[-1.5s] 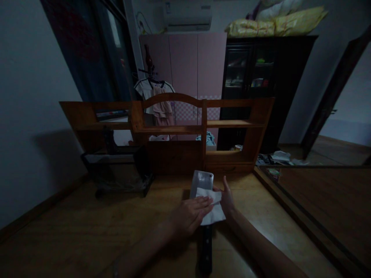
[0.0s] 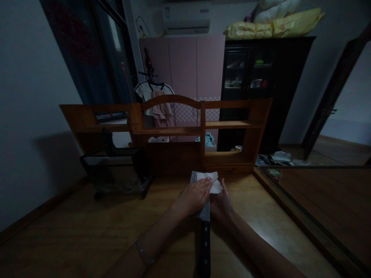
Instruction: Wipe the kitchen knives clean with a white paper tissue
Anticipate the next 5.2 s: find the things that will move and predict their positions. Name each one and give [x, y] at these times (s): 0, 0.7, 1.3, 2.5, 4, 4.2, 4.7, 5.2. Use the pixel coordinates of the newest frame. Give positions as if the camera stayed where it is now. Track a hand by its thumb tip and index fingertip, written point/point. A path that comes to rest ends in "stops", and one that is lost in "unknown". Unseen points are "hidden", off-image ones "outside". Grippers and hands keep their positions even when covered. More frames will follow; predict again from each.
white paper tissue: [209, 183] [212, 195] [209, 214] [209, 187] [207, 205] [207, 195] [207, 180] [194, 178]
left hand: [210, 192]/[215, 184] [210, 202]/[217, 193] [203, 225]/[215, 214] [210, 193]/[215, 187] [202, 213]/[212, 203] [206, 202]/[214, 193] [206, 184]/[213, 178] [190, 184]/[198, 177]

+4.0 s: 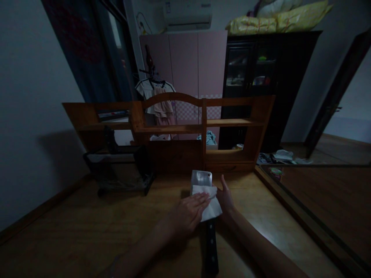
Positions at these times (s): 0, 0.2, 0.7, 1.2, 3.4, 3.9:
white paper tissue: [208, 202] [208, 192] [208, 178] [195, 176] [198, 193] [205, 209]
left hand: [202, 210]/[213, 200] [206, 199]/[215, 190] [207, 182]/[213, 175] [191, 181]/[199, 174] [192, 199]/[204, 191] [198, 213]/[212, 213]

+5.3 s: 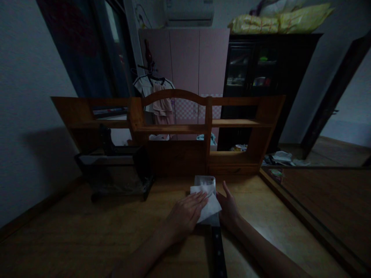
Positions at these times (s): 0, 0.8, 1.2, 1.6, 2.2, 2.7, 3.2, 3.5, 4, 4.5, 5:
white paper tissue: [206, 204] [206, 203] [217, 213] [204, 216] [211, 211] [198, 191] [201, 194] [202, 197] [208, 208] [195, 204] [197, 193]
left hand: [202, 210]/[213, 201] [202, 210]/[213, 202] [211, 229]/[226, 220] [199, 216]/[210, 220] [205, 219]/[218, 212] [196, 202]/[203, 189] [200, 205]/[206, 193] [200, 207]/[208, 195] [205, 214]/[217, 208] [192, 200]/[199, 204] [195, 199]/[203, 191]
right hand: [220, 184]/[207, 187] [220, 184]/[209, 189] [221, 183]/[209, 193] [223, 184]/[209, 189] [218, 185]/[208, 194] [218, 184]/[202, 189] [218, 184]/[202, 190] [218, 184]/[202, 189] [217, 186]/[203, 193] [217, 184]/[202, 191] [216, 183]/[200, 190]

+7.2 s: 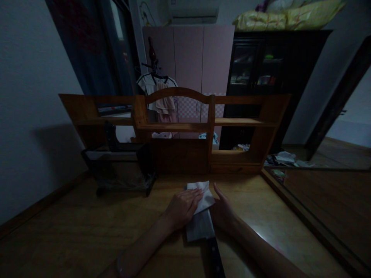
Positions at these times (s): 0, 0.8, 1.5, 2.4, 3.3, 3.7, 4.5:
white paper tissue: [201, 197] [203, 196] [202, 193] [205, 198] [195, 187] [201, 190] [197, 187]
left hand: [199, 201]/[207, 195] [202, 204]/[211, 192] [204, 204]/[209, 187] [204, 207]/[213, 196] [196, 193]/[201, 181] [201, 198]/[207, 185] [197, 195]/[204, 182]
right hand: [213, 184]/[197, 193] [216, 184]/[199, 192] [215, 183]/[197, 190] [218, 182]/[204, 188] [218, 182]/[201, 191] [213, 185]/[196, 194] unknown

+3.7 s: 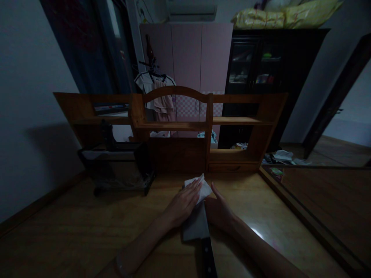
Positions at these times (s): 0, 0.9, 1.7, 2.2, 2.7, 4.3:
steel cleaver with black handle: [200, 228] hidden [208, 219] stops
white paper tissue: [199, 188] [195, 186] [201, 191] [206, 206] [209, 199] [211, 205]
left hand: [199, 197]/[205, 183] [195, 194]/[202, 181] [201, 201]/[208, 187] [202, 211]/[214, 205] [206, 209]/[216, 195] [208, 215]/[220, 204]

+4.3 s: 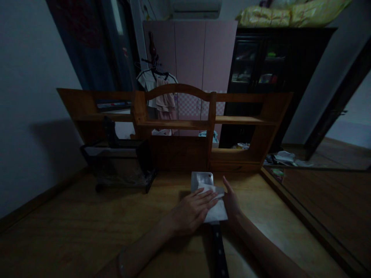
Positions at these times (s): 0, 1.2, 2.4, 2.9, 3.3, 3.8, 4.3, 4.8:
steel cleaver with black handle: [209, 215] [211, 215] [211, 216] [214, 214] [214, 215] [218, 211] [213, 204] [210, 199]
white paper tissue: [213, 204] [212, 207] [213, 212] [198, 200] [213, 215] [204, 197] [200, 204] [191, 192]
left hand: [209, 213]/[221, 203] [207, 215]/[221, 212] [210, 218]/[222, 216] [194, 197]/[206, 200] [210, 220]/[223, 221] [199, 201]/[210, 193] [205, 199]/[207, 197] [191, 182]/[190, 188]
right hand: [220, 181]/[209, 186] [223, 179]/[213, 189] [223, 179]/[213, 189] [224, 179]/[211, 182] [223, 179]/[212, 187] [218, 182]/[209, 183] [215, 184]/[213, 179] [213, 185]/[213, 173]

